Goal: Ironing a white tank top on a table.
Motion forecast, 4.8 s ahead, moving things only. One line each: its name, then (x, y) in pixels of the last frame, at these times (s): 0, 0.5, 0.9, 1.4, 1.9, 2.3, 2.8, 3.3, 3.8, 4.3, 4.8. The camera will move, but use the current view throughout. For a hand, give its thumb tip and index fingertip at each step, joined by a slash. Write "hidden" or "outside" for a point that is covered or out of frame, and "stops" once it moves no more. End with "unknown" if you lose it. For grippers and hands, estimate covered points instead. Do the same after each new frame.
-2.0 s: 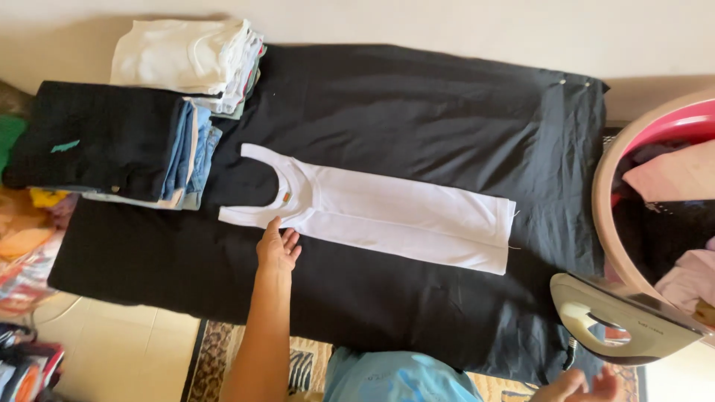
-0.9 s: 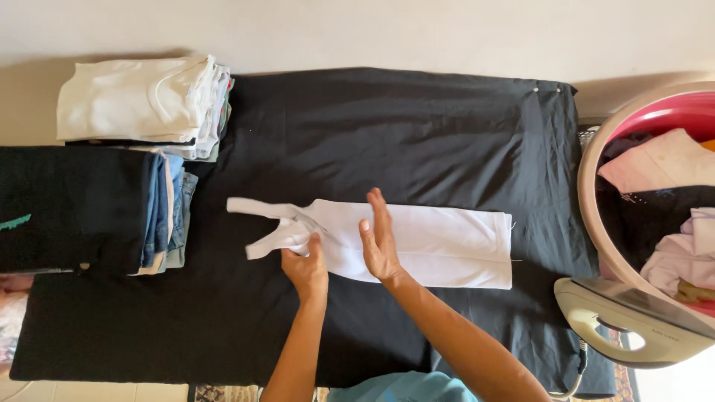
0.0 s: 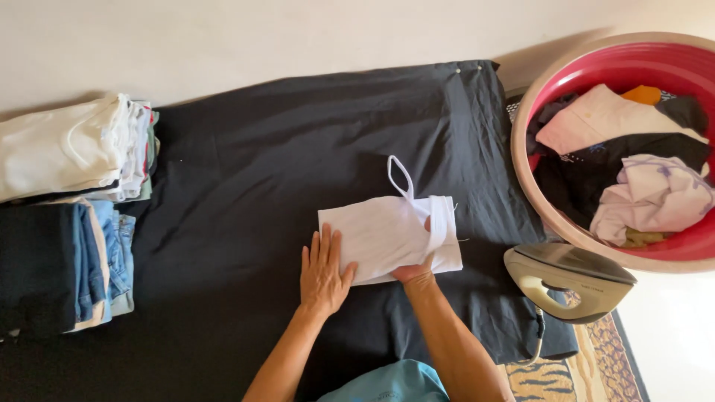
white tank top: (382, 239) (391, 240) (392, 240) (389, 244) (386, 246) (380, 243) (388, 242) (392, 242) (386, 247) (359, 253) (357, 254)
cream and purple iron: (566, 283) (566, 283) (566, 283) (566, 283) (566, 283) (566, 283) (566, 283) (566, 283) (566, 283) (566, 283) (423, 264)
left hand: (355, 264)/(338, 234) (358, 267)/(340, 235) (364, 276)/(341, 240) (336, 280)/(333, 281) (335, 283)/(333, 284) (346, 277)/(338, 269) (362, 268)/(340, 233) (359, 267)/(337, 234) (341, 264)/(328, 273) (302, 275)/(295, 281) (306, 270)/(292, 266)
right hand: (434, 212)/(387, 207) (495, 209)/(455, 211) (463, 254)/(472, 244) (476, 262)/(475, 246) (480, 258)/(480, 242) (434, 212)/(443, 208) (465, 179)/(466, 179) (481, 196)/(502, 198) (460, 304)/(463, 303) (541, 302)/(577, 300) (431, 257)/(438, 259)

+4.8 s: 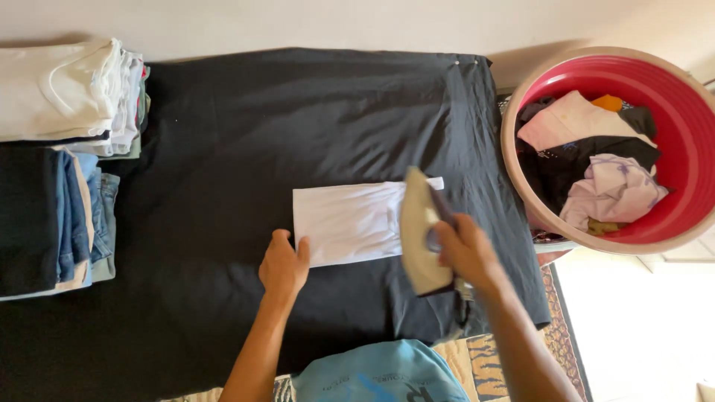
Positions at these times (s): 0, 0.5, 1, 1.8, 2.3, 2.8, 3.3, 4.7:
cream and purple iron: (427, 232) (388, 230) (425, 207) (463, 216) (416, 240) (410, 233) (470, 223) (362, 252)
left hand: (304, 240)/(287, 237) (342, 239)/(325, 206) (343, 240)/(325, 206) (341, 243)/(324, 208) (342, 241)/(324, 208) (342, 241)/(323, 208) (338, 243)/(320, 209) (302, 266)/(283, 242)
right hand: (435, 226)/(438, 231) (387, 209)/(403, 213) (426, 184)/(436, 200) (467, 192)/(478, 205) (421, 234)/(437, 237) (414, 223)/(431, 225) (469, 200)/(489, 214) (356, 232)/(373, 237)

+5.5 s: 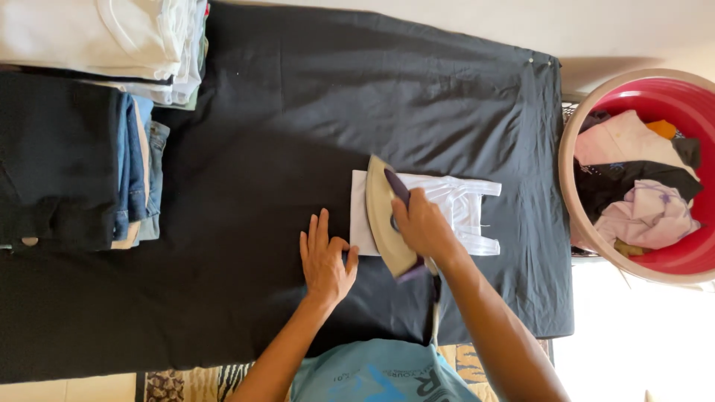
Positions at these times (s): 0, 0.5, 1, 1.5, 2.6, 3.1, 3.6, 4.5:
white tank top: (430, 203) (430, 203) (430, 203) (430, 203) (430, 203) (430, 203) (430, 203) (396, 215)
cream and purple iron: (392, 220) (417, 217) (398, 204) (400, 223) (374, 211) (373, 231) (373, 250) (599, 250)
left hand: (355, 249)/(345, 251) (361, 175)/(348, 177) (357, 169)/(352, 177) (358, 175)/(351, 175) (352, 258)/(348, 259) (331, 264)/(330, 266) (325, 264)/(324, 267) (336, 203)/(325, 208)
right hand: (395, 202)/(410, 207) (423, 205)/(432, 211) (399, 192)/(412, 200) (401, 205)/(415, 214) (376, 188)/(391, 191) (373, 214)/(389, 219) (372, 242)/(386, 244) (586, 261)/(588, 272)

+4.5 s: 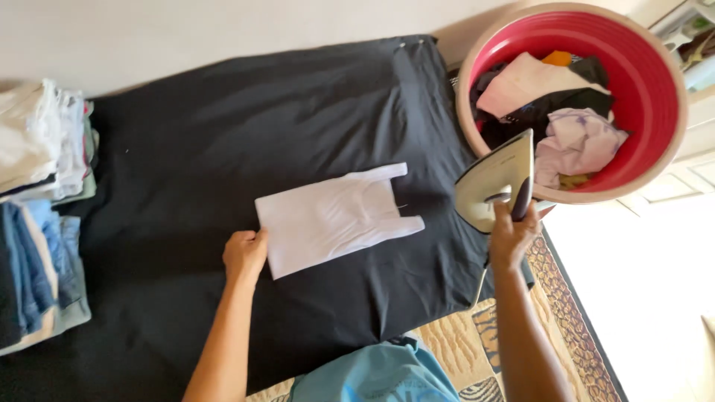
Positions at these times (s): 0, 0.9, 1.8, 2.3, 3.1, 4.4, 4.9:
white tank top: (333, 223) (307, 214) (298, 221) (260, 242) stops
cream and purple iron: (499, 188) (503, 205) (503, 205) (482, 191) (298, 252) (241, 248) (235, 257)
left hand: (265, 233)/(261, 241) (241, 224)/(240, 211) (384, 211)/(363, 213) (295, 278)/(278, 273) (253, 250)/(237, 219) (210, 253)/(193, 227) (204, 253)/(190, 227)
right hand: (503, 202)/(508, 211) (503, 269)/(525, 253) (484, 259)/(518, 239) (487, 211)/(500, 211) (291, 234)/(291, 209) (230, 231)/(229, 204) (225, 243)/(224, 217)

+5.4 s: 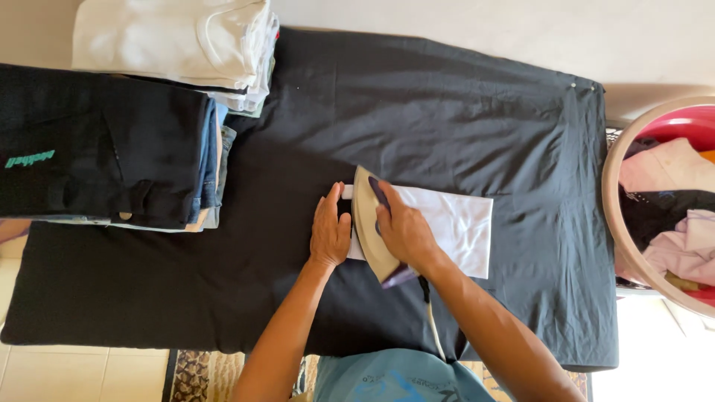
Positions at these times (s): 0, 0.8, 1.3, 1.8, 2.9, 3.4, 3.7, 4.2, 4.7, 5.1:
cream and purple iron: (378, 228) (370, 251) (432, 232) (429, 245) (496, 247) (503, 278) (504, 273) (494, 262) (488, 249) (473, 249)
left hand: (346, 214)/(337, 184) (336, 211)/(331, 184) (389, 215)/(386, 182) (390, 222)/(387, 191) stops
right hand: (380, 210)/(379, 183) (368, 238)/(368, 205) (438, 219)/(438, 189) (437, 232)/(435, 206) (519, 234)/(521, 213) (523, 268)/(522, 246) (520, 261)/(516, 236) (506, 255)/(499, 228) (505, 235)/(505, 212) (490, 248)/(490, 220)

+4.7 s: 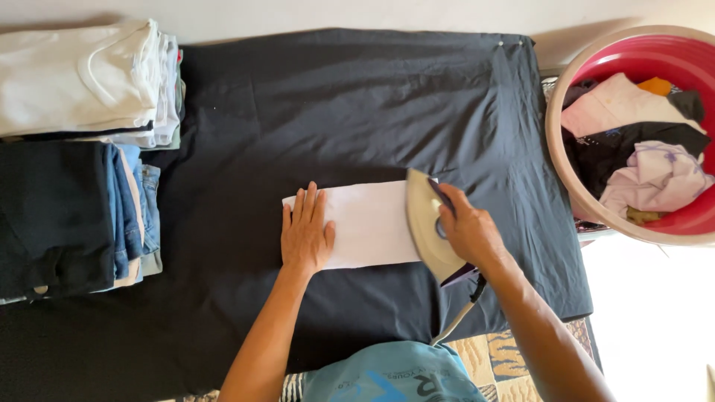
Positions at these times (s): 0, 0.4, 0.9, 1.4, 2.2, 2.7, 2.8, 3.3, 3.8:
white tank top: (366, 224) (366, 224) (366, 224) (366, 224) (366, 224) (366, 224) (366, 224) (365, 218) (417, 204)
cream and purple iron: (437, 228) (421, 232) (480, 211) (436, 215) (558, 235) (556, 249) (550, 250) stops
left hand: (330, 224)/(321, 193) (331, 225)/(321, 194) (329, 220)/(321, 189) (323, 224)/(313, 192) (423, 269)/(428, 240) (429, 256)/(435, 235) (429, 255)/(434, 234) (431, 240)/(436, 228) (410, 225)/(415, 213)
right hand: (441, 213)/(439, 190) (428, 229)/(423, 202) (489, 206)/(498, 179) (457, 201)/(459, 180) (575, 250)/(577, 257) (559, 276)/(569, 269) (557, 279)/(579, 261) (473, 294)/(471, 284) (449, 217)/(417, 218)

